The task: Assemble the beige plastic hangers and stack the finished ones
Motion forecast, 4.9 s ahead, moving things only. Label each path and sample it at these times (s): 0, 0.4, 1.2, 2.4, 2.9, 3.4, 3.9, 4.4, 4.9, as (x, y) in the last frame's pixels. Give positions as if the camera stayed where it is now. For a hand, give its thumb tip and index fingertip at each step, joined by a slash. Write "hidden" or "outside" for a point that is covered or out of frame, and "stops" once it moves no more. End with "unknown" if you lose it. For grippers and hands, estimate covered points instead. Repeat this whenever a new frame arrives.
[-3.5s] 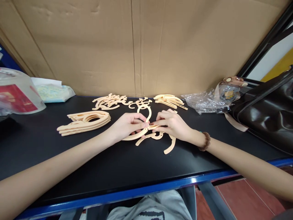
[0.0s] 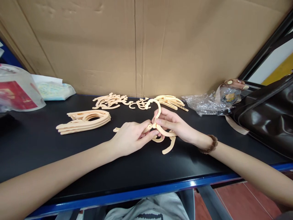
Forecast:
beige plastic hanger with hook: (157, 122) (155, 123) (152, 123) (157, 112) (161, 115) (165, 116) (164, 118) (162, 118) (161, 118)
beige curved hanger arm: (134, 130) (134, 130) (131, 130) (146, 117) (151, 123) (157, 123) (153, 124) (152, 122) (151, 121)
beige notched hanger end piece: (157, 140) (157, 140) (157, 140) (157, 140) (157, 140) (153, 138) (143, 143) (139, 128) (135, 122)
left hand: (156, 132)/(147, 135) (155, 131)/(149, 134) (152, 131)/(145, 135) (140, 120)/(143, 119) (145, 127)/(148, 123) (156, 145)/(157, 137) (146, 144)/(146, 145) (137, 133)/(138, 129) (141, 124)/(135, 126)
right hand: (156, 121)/(155, 120) (155, 123)/(154, 123) (151, 125)/(154, 125) (164, 114)/(165, 115) (164, 117)/(172, 120) (167, 115)/(174, 117) (155, 127)/(152, 124) (156, 122)/(156, 124) (157, 122)/(157, 124)

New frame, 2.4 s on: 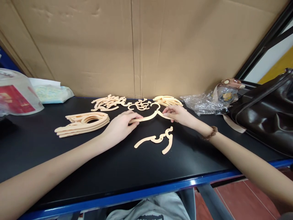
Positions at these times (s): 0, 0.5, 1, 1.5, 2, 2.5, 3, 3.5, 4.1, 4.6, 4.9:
beige plastic hanger with hook: (156, 112) (160, 116) (163, 117) (163, 118) (161, 119) (159, 119) (157, 122) (156, 123) (153, 126) stops
beige curved hanger arm: (144, 119) (150, 124) (156, 123) (151, 125) (151, 123) (150, 122) (148, 125) stops
beige notched hanger end piece: (149, 139) (149, 139) (152, 138) (142, 144) (138, 129) (133, 123) (137, 126) (137, 128) (130, 128) (124, 129) (120, 129)
left hand: (139, 122)/(142, 120) (144, 128)/(147, 124) (155, 145)/(156, 138) (146, 145)/(145, 146) (136, 134)/(137, 130) (140, 126)/(134, 127) (149, 129)/(131, 132) (149, 129)/(134, 135) (146, 129)/(135, 137) stops
right hand: (163, 114)/(164, 115) (162, 118)/(170, 120) (166, 116)/(172, 118) (154, 127)/(151, 125) (155, 123)/(155, 125) (156, 123)/(156, 124) (153, 126)/(153, 127) stops

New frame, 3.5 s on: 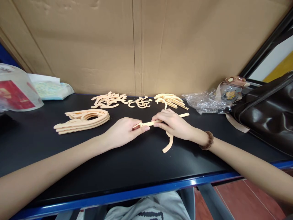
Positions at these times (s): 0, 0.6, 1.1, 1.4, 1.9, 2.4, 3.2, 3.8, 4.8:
beige plastic hanger with hook: (157, 121) (154, 124) (154, 124) (153, 124) (153, 125) (153, 125) (158, 120) (156, 119) (145, 126)
beige curved hanger arm: (149, 123) (149, 125) (148, 125) (148, 125) (148, 126) (148, 126) (149, 122) (150, 126) (139, 125)
beige notched hanger end piece: (137, 125) (130, 126) (124, 127) (120, 127) (120, 126) (120, 123) (135, 122) (138, 123) hidden
left hand: (150, 127)/(134, 133) (147, 127)/(135, 135) (146, 128)/(135, 133) (147, 128)/(135, 133) (146, 129)/(139, 126) (139, 129)/(139, 130) (133, 123)/(140, 125) (144, 129)/(146, 116) (138, 120)/(145, 118)
right hand: (154, 124)/(154, 126) (154, 126)/(154, 127) (153, 126)/(153, 127) (153, 125)/(153, 127) (155, 126)/(150, 127) (154, 126)/(151, 126) (160, 120)/(158, 115) (158, 121)/(156, 116) (157, 128)/(148, 129)

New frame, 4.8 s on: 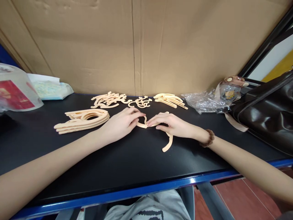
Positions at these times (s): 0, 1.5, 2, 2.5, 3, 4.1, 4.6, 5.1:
beige plastic hanger with hook: (145, 125) (133, 135) (146, 134) (126, 125) (124, 124) (125, 125) stops
beige curved hanger arm: (139, 124) hidden hidden (126, 116) (121, 115) (114, 116) stops
beige notched hanger end piece: hidden hidden hidden (133, 114) (128, 108) (117, 109) (118, 111) (119, 112)
beige notched hanger end piece: (170, 141) (173, 120) (171, 121) (168, 124) (165, 126) (166, 133) stops
left hand: (137, 119)/(144, 117) (134, 120)/(141, 117) (150, 127)/(150, 122) (147, 136)/(156, 127) (154, 134)/(150, 131) (157, 138)/(155, 135) (156, 140)/(154, 136) (158, 140)/(154, 139)
right hand: (156, 127)/(147, 129) (174, 116)/(171, 121) (169, 121)/(171, 121) (166, 127)/(166, 126) (163, 130)/(158, 129) (163, 139)/(158, 137) (162, 141)/(157, 141) (162, 145)/(158, 141)

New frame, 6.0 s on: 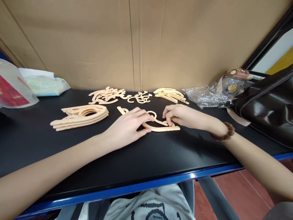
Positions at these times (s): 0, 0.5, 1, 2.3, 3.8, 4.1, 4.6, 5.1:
beige plastic hanger with hook: (146, 122) (146, 120) (156, 123) (147, 123) hidden hidden (78, 108) (80, 109)
beige curved hanger arm: (124, 112) (118, 111) (144, 123) hidden hidden hidden hidden hidden
left hand: (150, 129)/(153, 123) (148, 126)/(147, 120) (148, 125)/(146, 114) (151, 131)/(149, 114) unknown
right hand: (172, 118)/(170, 127) (162, 130)/(157, 120) (175, 115)/(163, 118) (154, 142)/(145, 125) (157, 116)/(156, 108) (157, 118)/(155, 109) (158, 124)/(153, 115) (158, 125)/(153, 115)

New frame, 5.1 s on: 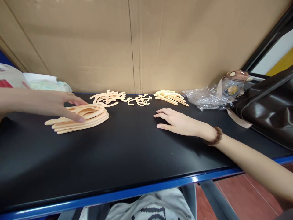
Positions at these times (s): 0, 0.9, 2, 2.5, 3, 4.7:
right hand: (158, 127)/(154, 118) (158, 127)/(154, 118) (158, 127)/(154, 117) (158, 127)/(153, 118) (158, 127)/(153, 117) (174, 103)/(176, 102)

